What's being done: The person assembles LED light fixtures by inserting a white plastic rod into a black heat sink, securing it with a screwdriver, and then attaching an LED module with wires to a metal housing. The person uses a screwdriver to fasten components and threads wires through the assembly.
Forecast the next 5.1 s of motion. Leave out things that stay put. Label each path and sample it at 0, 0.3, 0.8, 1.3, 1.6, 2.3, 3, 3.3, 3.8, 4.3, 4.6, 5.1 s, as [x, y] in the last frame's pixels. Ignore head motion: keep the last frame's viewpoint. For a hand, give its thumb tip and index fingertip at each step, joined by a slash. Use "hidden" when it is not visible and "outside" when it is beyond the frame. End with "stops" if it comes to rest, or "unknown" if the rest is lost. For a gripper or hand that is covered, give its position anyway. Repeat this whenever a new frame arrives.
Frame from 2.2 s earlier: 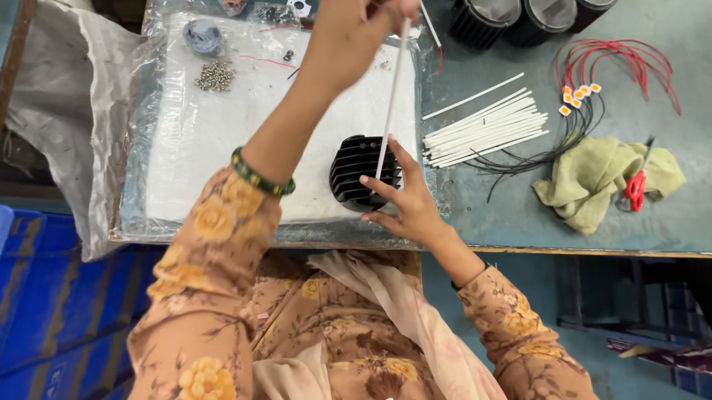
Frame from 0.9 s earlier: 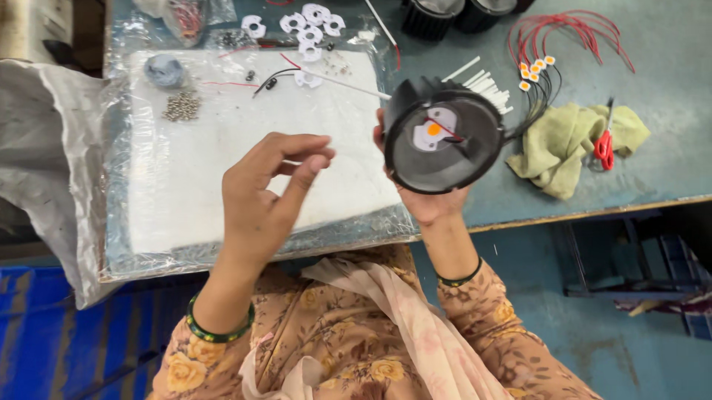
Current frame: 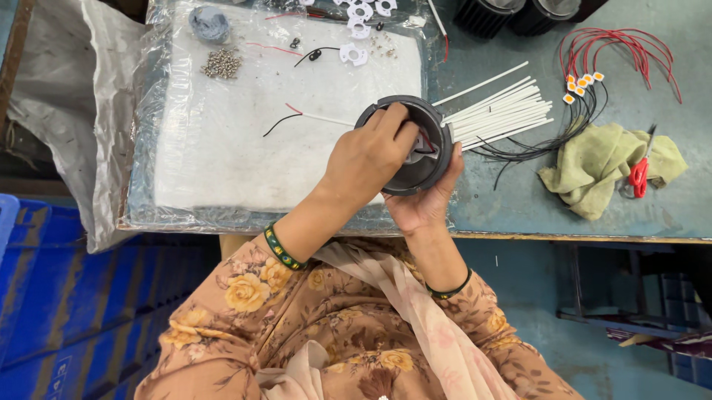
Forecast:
black finned heat sink housing with white-sleeved wires: [405, 144] [399, 141] [396, 150] [389, 157] [387, 154] [371, 152] [381, 153] stops
left hand: [400, 142]/[406, 131] [391, 162]/[397, 132] [391, 172]/[398, 136] [392, 150]/[393, 141] [383, 152]/[386, 140] [370, 168]/[376, 140] [367, 139]/[357, 102] [372, 146]/[363, 126] [367, 139]/[364, 124] [382, 142]/[376, 123] [381, 137]/[373, 121] [378, 169]/[387, 145]
right hand: [465, 148]/[416, 127] [460, 148]/[412, 126] [459, 156]/[411, 132] [448, 157]/[402, 139] [443, 156]/[397, 139] [422, 153]/[380, 140] [432, 153]/[382, 141] [429, 158]/[383, 148] stops

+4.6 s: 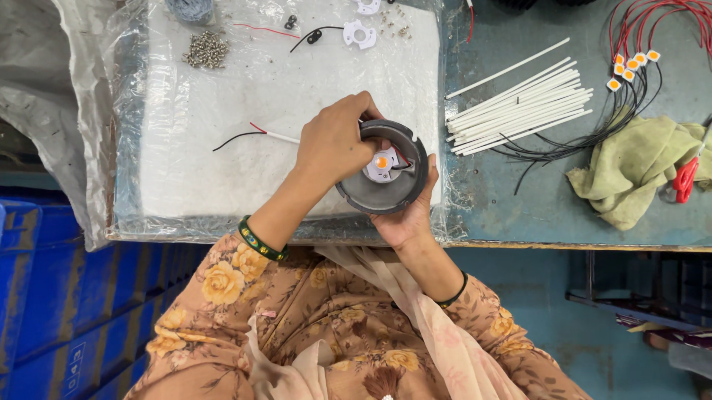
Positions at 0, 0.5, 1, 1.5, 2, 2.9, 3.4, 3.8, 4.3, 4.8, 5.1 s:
black finned heat sink housing with white-sleeved wires: [382, 166] [381, 163] [389, 156] [397, 164] [360, 170] [355, 171] [358, 170] [357, 169] [353, 171] [356, 169] [359, 162]
left hand: [384, 141]/[375, 122] [378, 181]/[390, 154] [387, 173]/[407, 154] [333, 181]/[355, 171] [284, 209]/[295, 199] [319, 331]/[321, 327] [364, 190]/[328, 126] [367, 190]/[334, 129] [364, 191]/[332, 131] [367, 189]/[331, 130] [369, 180]/[335, 127]
right hand: [440, 160]/[384, 144] [439, 158]/[385, 147] [442, 162]/[395, 151] [447, 171]/[394, 149] [362, 211]/[354, 162] [348, 214]/[345, 161] [348, 215]/[349, 159] [347, 213]/[348, 160] [388, 244]/[385, 210] [353, 324]/[343, 319] [355, 242]/[350, 213]

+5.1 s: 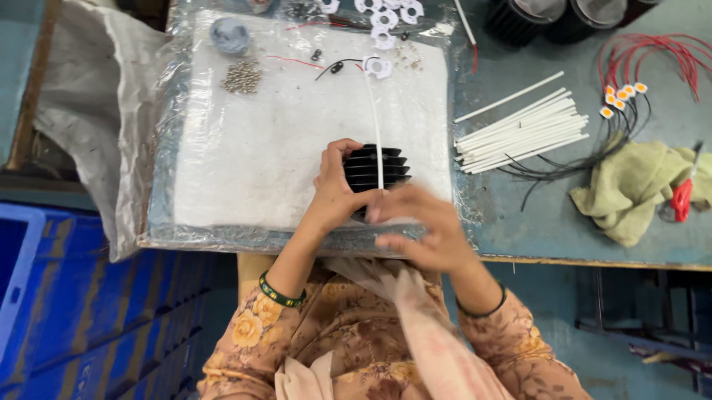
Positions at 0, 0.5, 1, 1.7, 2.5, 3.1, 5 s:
black finned heat sink housing with white-sleeved wires: [375, 178] [377, 183] [377, 182] [377, 183] [378, 184] [376, 183] [357, 147]
small black cable clamp: [336, 68] [336, 68] [342, 65] [350, 96] [382, 205] [388, 201] [371, 161]
left hand: [384, 194]/[353, 145] [368, 172]/[355, 133] [337, 67]/[334, 63] [345, 105]/[345, 94] [369, 209]/[374, 195] [369, 210]/[381, 203] [369, 167]/[366, 159]
right hand: [375, 247]/[371, 220] [370, 230]/[376, 172] [369, 226]/[376, 172] [369, 226]/[376, 173] [365, 228]/[373, 175] [366, 227]/[373, 175] [667, 16]/outside

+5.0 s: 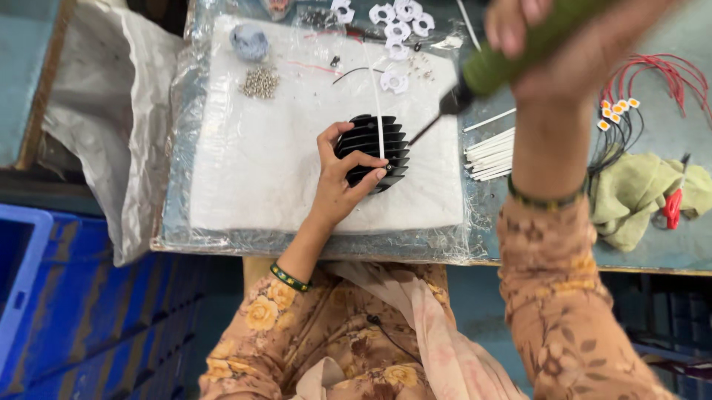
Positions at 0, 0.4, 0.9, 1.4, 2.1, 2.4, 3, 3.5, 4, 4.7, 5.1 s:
black finned heat sink housing with white-sleeved wires: [370, 153] [372, 152] [373, 151] [375, 152] [374, 151] [376, 151] [378, 150] [375, 151] [382, 150] [382, 151] [408, 195]
green electric screwdriver: [523, 47] [537, 95] [529, 97] [523, 112] [519, 99] [540, 100] [529, 98] [510, 97] [502, 130] [530, 98] [616, 178]
small black cable clamp: [386, 168] [389, 167] [390, 167] [390, 168] [390, 167] [390, 166] [392, 166] [392, 167] [392, 173] [390, 169] [415, 215]
left hand: [382, 173]/[379, 166] [384, 173]/[381, 166] [384, 173]/[382, 167] [386, 175]/[383, 168] [386, 176]/[383, 168] [393, 188]/[388, 160] [396, 188]/[393, 165] [397, 191]/[389, 160] [397, 190]/[371, 117] [395, 185]/[366, 117] [418, 231]/[411, 167]
right hand: [684, 41]/[556, 4] [691, 105]/[560, 90] [678, 109]/[550, 94] [674, 146]/[544, 56] [661, 116]/[519, 65] [703, 90]/[580, 54] [681, 81]/[572, 79] [657, 86]/[542, 57] [626, 139]/[538, 102] [674, 78]/[578, 48] outside/[671, 168]

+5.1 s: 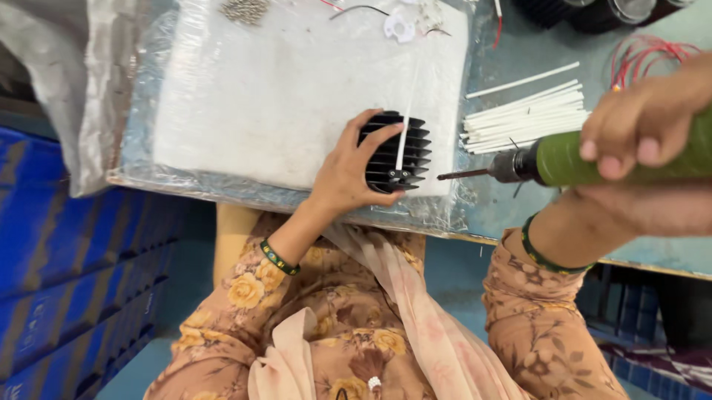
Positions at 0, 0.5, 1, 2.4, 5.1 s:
green electric screwdriver: [606, 156] [585, 174] [581, 169] [583, 254] [564, 181]
small black cable clamp: [397, 174] [404, 177] [405, 177] [410, 191] [408, 185]
left hand: [398, 192]/[399, 122] [404, 198]/[414, 142] [406, 199]/[416, 143] [404, 209]/[416, 149] [403, 203]/[415, 150]
right hand: outside/[664, 152] [657, 194]/[645, 194] [672, 169]/[646, 182] [677, 289]/[658, 283] [659, 210]/[648, 209]

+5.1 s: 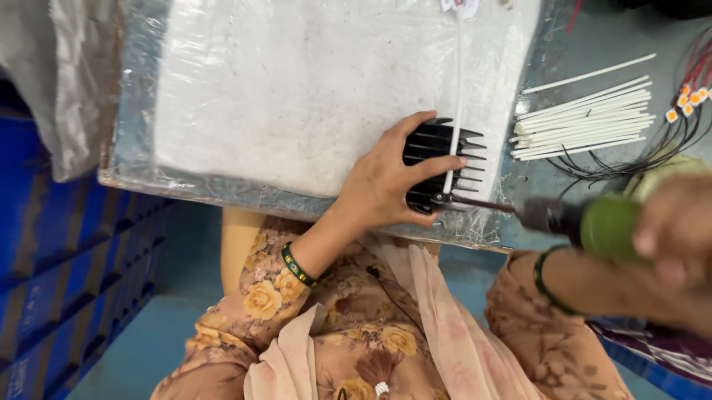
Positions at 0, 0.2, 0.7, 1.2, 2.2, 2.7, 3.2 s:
black finned heat sink housing with white-sleeved wires: [441, 166] [434, 159] [446, 135] [447, 134] [459, 190] outside outside
green electric screwdriver: [640, 233] [655, 191] outside outside hidden hidden outside
small black cable clamp: [444, 198] [438, 189] [459, 119] [457, 115] hidden hidden hidden
left hand: [434, 212]/[459, 163] [432, 202]/[454, 153] [458, 167]/[463, 88] [457, 164]/[459, 86] [429, 227]/[484, 221] [423, 175]/[428, 135] [423, 183]/[426, 146]
right hand: outside outside outside outside [511, 162]/[478, 152] outside outside

